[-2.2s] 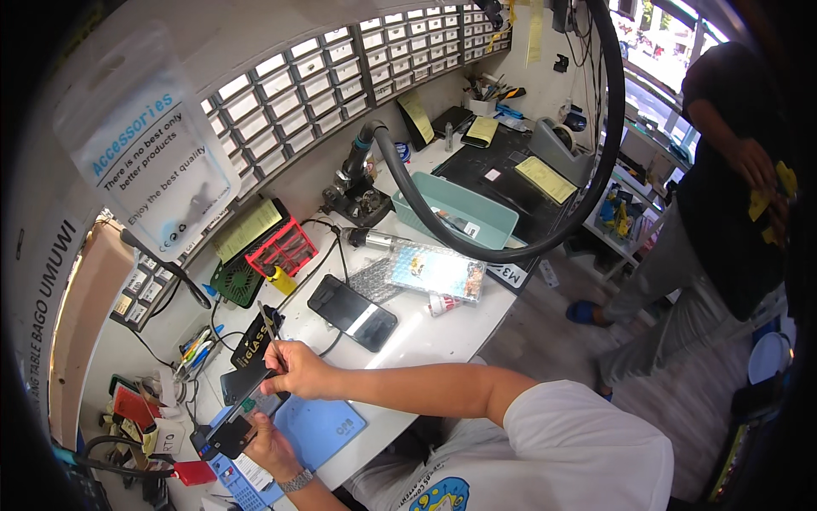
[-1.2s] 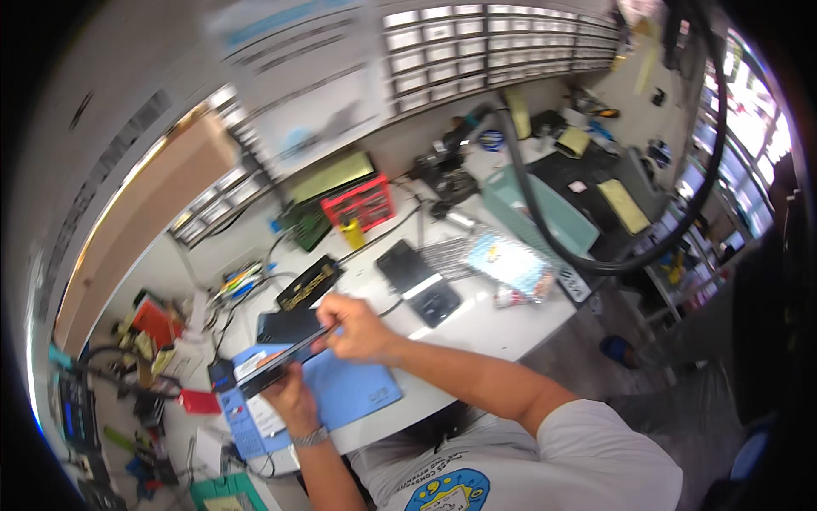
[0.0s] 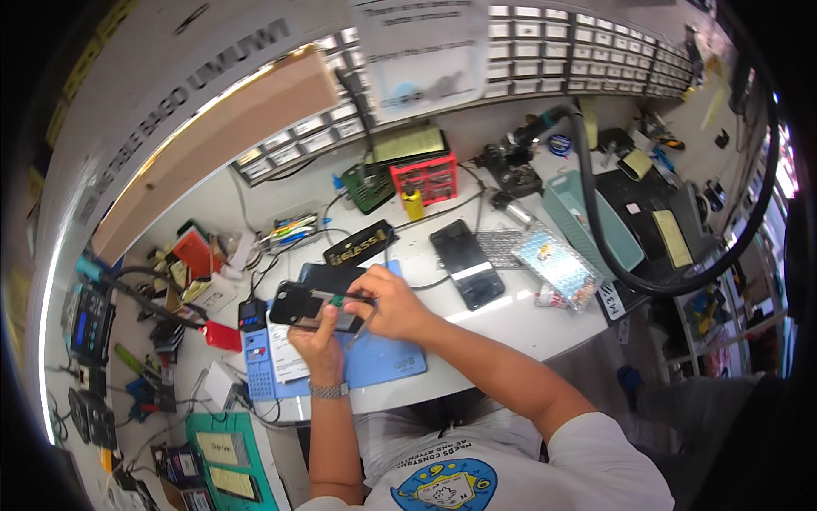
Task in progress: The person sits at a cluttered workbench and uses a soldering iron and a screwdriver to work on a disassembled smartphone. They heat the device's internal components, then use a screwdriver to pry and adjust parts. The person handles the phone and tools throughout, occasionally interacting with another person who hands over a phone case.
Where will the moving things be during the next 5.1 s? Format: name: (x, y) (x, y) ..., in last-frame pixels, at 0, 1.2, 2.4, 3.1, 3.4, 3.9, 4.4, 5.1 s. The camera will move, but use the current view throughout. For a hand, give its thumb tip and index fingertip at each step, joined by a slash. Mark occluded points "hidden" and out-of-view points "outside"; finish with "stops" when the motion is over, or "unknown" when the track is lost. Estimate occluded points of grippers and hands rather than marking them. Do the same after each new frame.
opened black smartphone: (322, 308) (344, 265) (322, 277) (331, 285) (329, 286) (346, 291) (357, 296) (371, 294)
thin metal tweezers: (386, 259) (430, 277) hidden hidden (371, 285) (406, 273) (423, 276) (439, 253)
left hand: (333, 306)/(323, 299) (343, 273)/(294, 246) (354, 311)/(307, 262) (362, 323)/(312, 263) (372, 321)/(301, 271) (374, 326)/(312, 273) (383, 334)/(322, 281) (388, 336)/(341, 277)
right hand: (348, 309)/(353, 294) (387, 259)/(361, 257) (365, 338)/(346, 305) (377, 329)/(351, 304) (367, 297)/(357, 277) (370, 291)/(368, 281) (377, 292)/(367, 252) (394, 265)/(385, 256)

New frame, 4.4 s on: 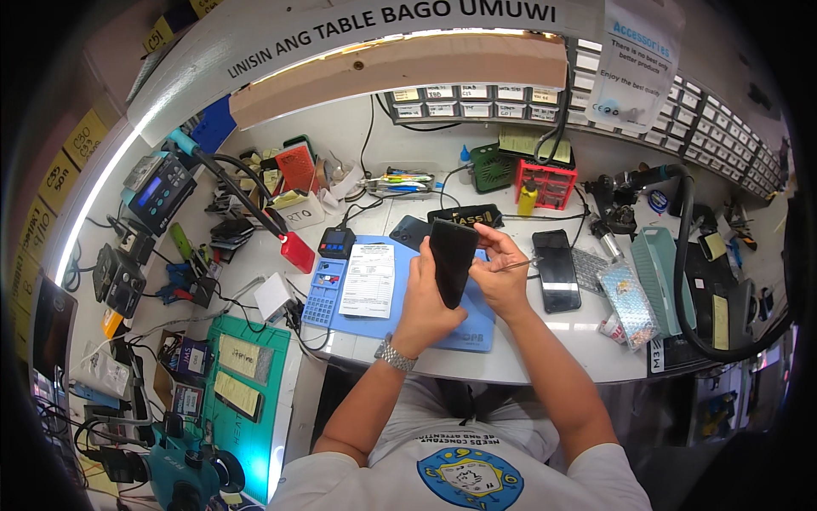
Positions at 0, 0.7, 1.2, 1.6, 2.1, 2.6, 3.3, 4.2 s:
opened black smartphone: (451, 261) (464, 264) (480, 261) (501, 274) (474, 289) (428, 264) (409, 270) (419, 285)
black phone midframe: hidden hidden hidden hidden hidden (428, 257) (410, 264) (418, 278)
thin metal tweezers: (516, 264) (537, 249) (554, 236) (573, 219) (522, 224) (463, 223) (648, 446) (639, 311)
yellow paper slip: (739, 375) (739, 375) (739, 375) (739, 375) (739, 375) (739, 375) (655, 373) (585, 293)
left hand: (459, 304)/(424, 236) (464, 308)/(442, 238) (468, 307)/(455, 236) (478, 313)/(486, 248) (452, 323)/(467, 255) (413, 256)/(435, 242) (408, 262)/(425, 254) (419, 284)/(426, 273)
right hand: (469, 264)/(473, 225) (493, 245)/(490, 234) (521, 247)/(506, 223) (535, 247)/(521, 228) (489, 254)/(486, 249) (449, 241)/(450, 236) (651, 405)/(639, 396) (620, 308)/(630, 317)

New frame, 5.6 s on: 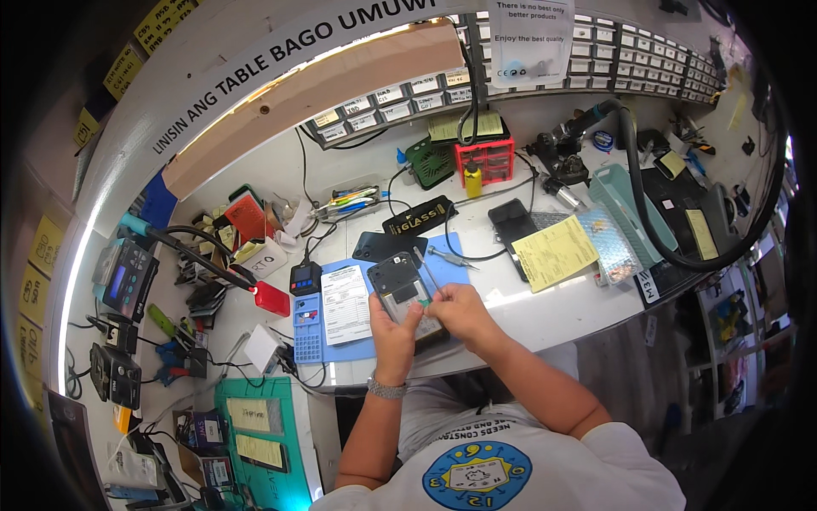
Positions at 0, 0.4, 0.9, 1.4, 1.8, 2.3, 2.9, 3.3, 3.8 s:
opened black smartphone: (406, 296) (413, 301) (411, 296) (410, 302) (407, 303) (371, 306) (412, 310) (415, 315) (400, 309)
black phone midframe: (403, 290) (410, 294) (408, 290) (407, 296) (408, 298) (447, 286) (441, 283) (437, 281) (431, 278)
thin metal tweezers: (428, 271) (427, 254) (422, 241) (408, 242) (414, 237) (454, 232) (420, 279) (407, 289) (430, 325)
left hand: (420, 303)/(398, 284) (427, 305)/(404, 284) (424, 301)/(403, 285) (406, 295)/(407, 286) (356, 296)/(400, 276) (351, 302)/(359, 280) (385, 303)/(410, 280) (391, 306)/(410, 280) (370, 308)/(397, 284)
right hand: (418, 299)/(434, 308) (411, 275)/(433, 288) (404, 267)/(419, 269) (398, 262)/(403, 268) (408, 257)/(407, 267) (446, 251)/(450, 260) (421, 288)/(418, 279) (427, 291)/(422, 284) (428, 316)/(427, 310)

